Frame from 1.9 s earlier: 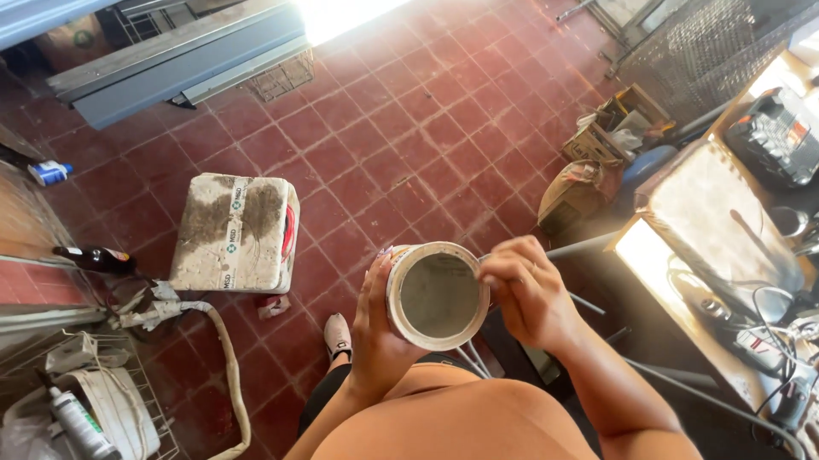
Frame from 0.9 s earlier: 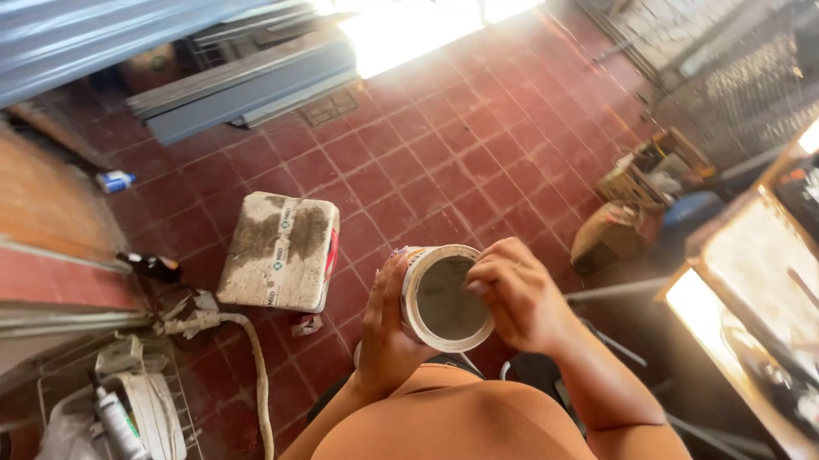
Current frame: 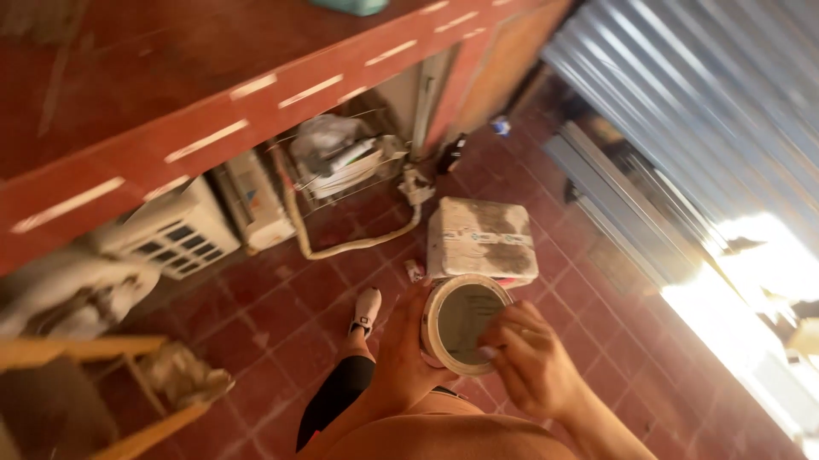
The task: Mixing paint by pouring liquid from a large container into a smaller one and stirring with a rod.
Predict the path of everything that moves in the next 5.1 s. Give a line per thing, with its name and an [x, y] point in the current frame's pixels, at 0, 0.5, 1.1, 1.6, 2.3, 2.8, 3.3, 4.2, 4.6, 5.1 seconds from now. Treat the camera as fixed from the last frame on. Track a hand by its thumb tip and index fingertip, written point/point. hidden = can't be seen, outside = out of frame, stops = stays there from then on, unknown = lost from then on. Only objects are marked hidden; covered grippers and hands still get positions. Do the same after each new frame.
small white paint tub: [467, 325] [311, 339] [93, 301] [51, 284] [159, 230] [230, 185] [300, 175] [290, 168] [283, 161] [271, 161]
thin metal stirring rod: [481, 349] [271, 365] outside outside [105, 186] [200, 167] [293, 130] [257, 131] [250, 134] [268, 116]
left hand: [472, 362]/[429, 285] [333, 378]/[251, 312] [127, 344]/[21, 273] [93, 321]/outside [189, 263]/[88, 200] [259, 220]/[172, 157] [320, 212]/[247, 144] [308, 206]/[245, 130] [295, 198]/[243, 122] [283, 202]/[224, 120]
right hand: [495, 346]/[488, 347] [274, 363]/[270, 357] outside/[20, 324] outside [117, 189]/[134, 198] [223, 149]/[226, 159] [307, 119]/[309, 138] [281, 126]/[279, 137] [271, 127]/[271, 141] [271, 120]/[278, 136]

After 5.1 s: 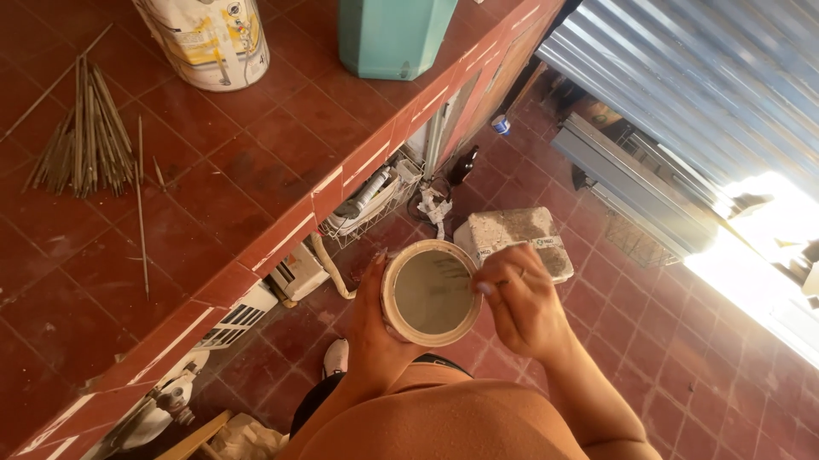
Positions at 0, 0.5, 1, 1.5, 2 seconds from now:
small white paint tub: [431, 293] [427, 291] [424, 287] [427, 285] [414, 272]
thin metal stirring rod: [465, 275] [444, 271] [434, 290] [467, 278] [431, 263]
left hand: [448, 328]/[380, 263] [446, 328]/[378, 263] [447, 330]/[381, 259] [441, 330]/[382, 252] [431, 318]/[377, 240]
right hand: [483, 286]/[473, 290] [466, 274]/[458, 275] [460, 288]/[449, 289] [477, 284]/[471, 289] [444, 269]/[436, 268]

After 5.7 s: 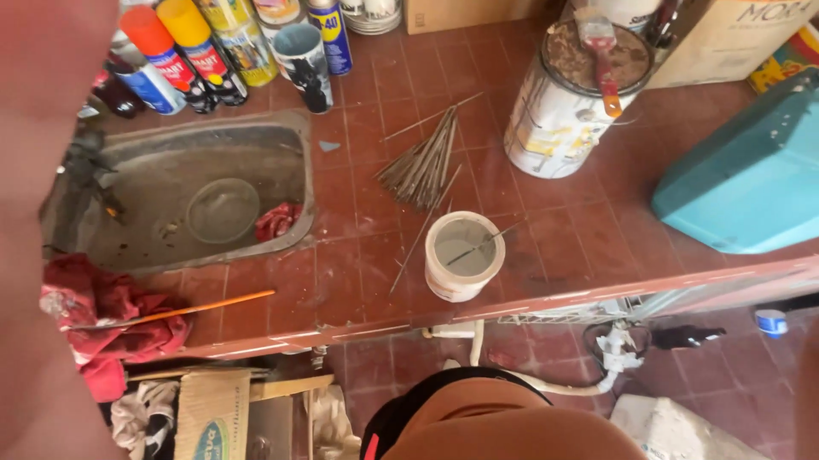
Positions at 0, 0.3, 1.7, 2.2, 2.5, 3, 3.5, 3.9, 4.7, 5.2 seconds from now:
small white paint tub: [462, 256] [462, 256] [509, 315] [559, 416] outside outside outside outside outside outside
thin metal stirring rod: [485, 241] [485, 241] [532, 343] [630, 441] outside outside outside outside outside hidden

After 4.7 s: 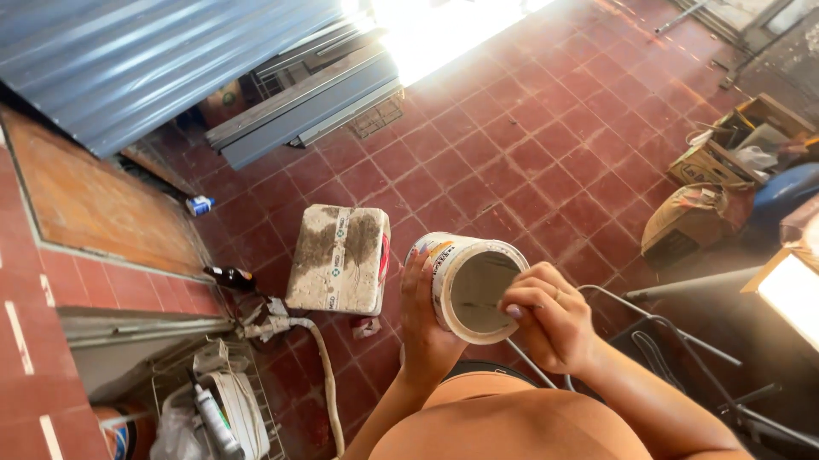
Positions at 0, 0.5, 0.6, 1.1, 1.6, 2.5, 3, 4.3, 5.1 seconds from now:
small white paint tub: [475, 287] [471, 252] [485, 248] [544, 199] [623, 144] [648, 17] outside outside outside
thin metal stirring rod: [491, 304] [501, 248] [496, 253] [588, 193] [654, 133] outside outside outside outside
left hand: [479, 302]/[429, 266] [484, 281]/[431, 222] [489, 264]/[446, 214] [541, 223]/[506, 166] [623, 170]/[589, 115] [651, 47]/outside outside outside outside
right hand: [517, 307]/[505, 306] [528, 265]/[516, 261] [519, 264]/[505, 260] [608, 191]/[595, 194] [685, 132]/[670, 139] outside outside outside outside

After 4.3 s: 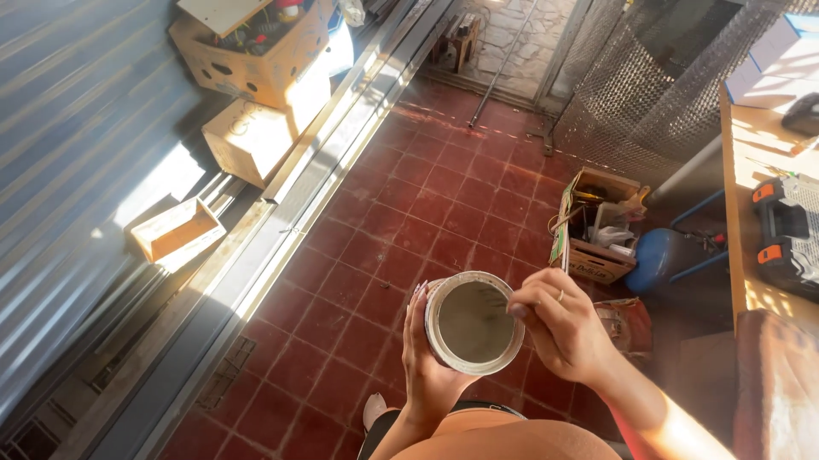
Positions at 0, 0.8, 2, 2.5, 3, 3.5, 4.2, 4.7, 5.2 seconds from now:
small white paint tub: [472, 322] [436, 292] [441, 296] [449, 301] [450, 306] [444, 307] [443, 311] stops
thin metal stirring rod: [502, 307] [445, 293] [460, 276] [460, 291] [448, 296] [435, 305] [438, 300] [454, 317] [446, 301]
left hand: [496, 340]/[425, 299] [461, 321]/[389, 266] [463, 324]/[391, 271] [467, 330]/[402, 273] [471, 333]/[406, 280] [465, 336]/[397, 282] [466, 339]/[393, 285] stops
right hand: [523, 308]/[516, 312] [464, 291]/[452, 293] [479, 278]/[473, 274] [472, 292]/[472, 297] [455, 299]/[449, 295] [460, 310]/[450, 307] [460, 299]/[450, 301] [476, 305]/[468, 312] [468, 301]/[459, 301]

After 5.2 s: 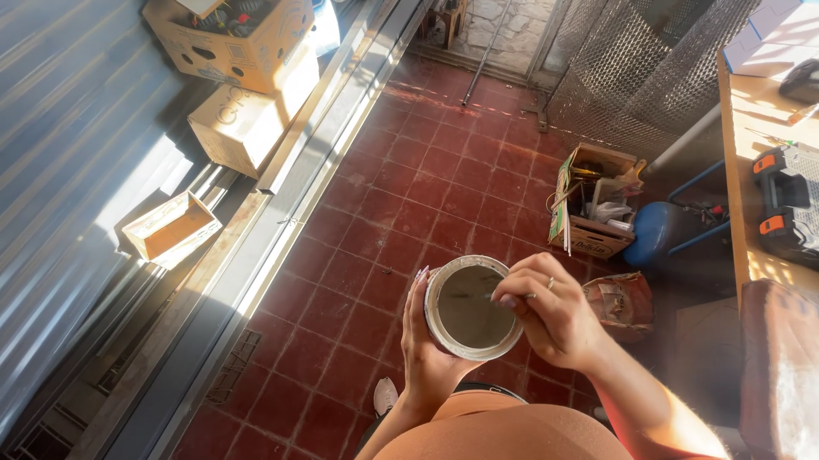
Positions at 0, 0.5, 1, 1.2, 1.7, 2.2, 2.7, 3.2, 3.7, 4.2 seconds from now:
thin metal stirring rod: [488, 298] [489, 321] [488, 298] [495, 319] [479, 305] [487, 332] [485, 303] [486, 331] [503, 318] [505, 324]
left hand: [496, 333]/[423, 284] [496, 336]/[420, 281] [495, 337]/[419, 282] [495, 341]/[418, 284] [499, 343]/[421, 286] [496, 344]/[419, 284] [501, 341]/[424, 285] [500, 344]/[424, 283] [500, 341]/[425, 282] [506, 347]/[431, 281]
right hand: [512, 298]/[501, 297] [517, 315]/[507, 317] [514, 304]/[501, 302] [522, 310]/[513, 317] [501, 310]/[489, 309] [503, 323]/[497, 322] [503, 304]/[497, 304] [504, 318]/[497, 321] [526, 306]/[521, 310] [526, 311]/[517, 315]

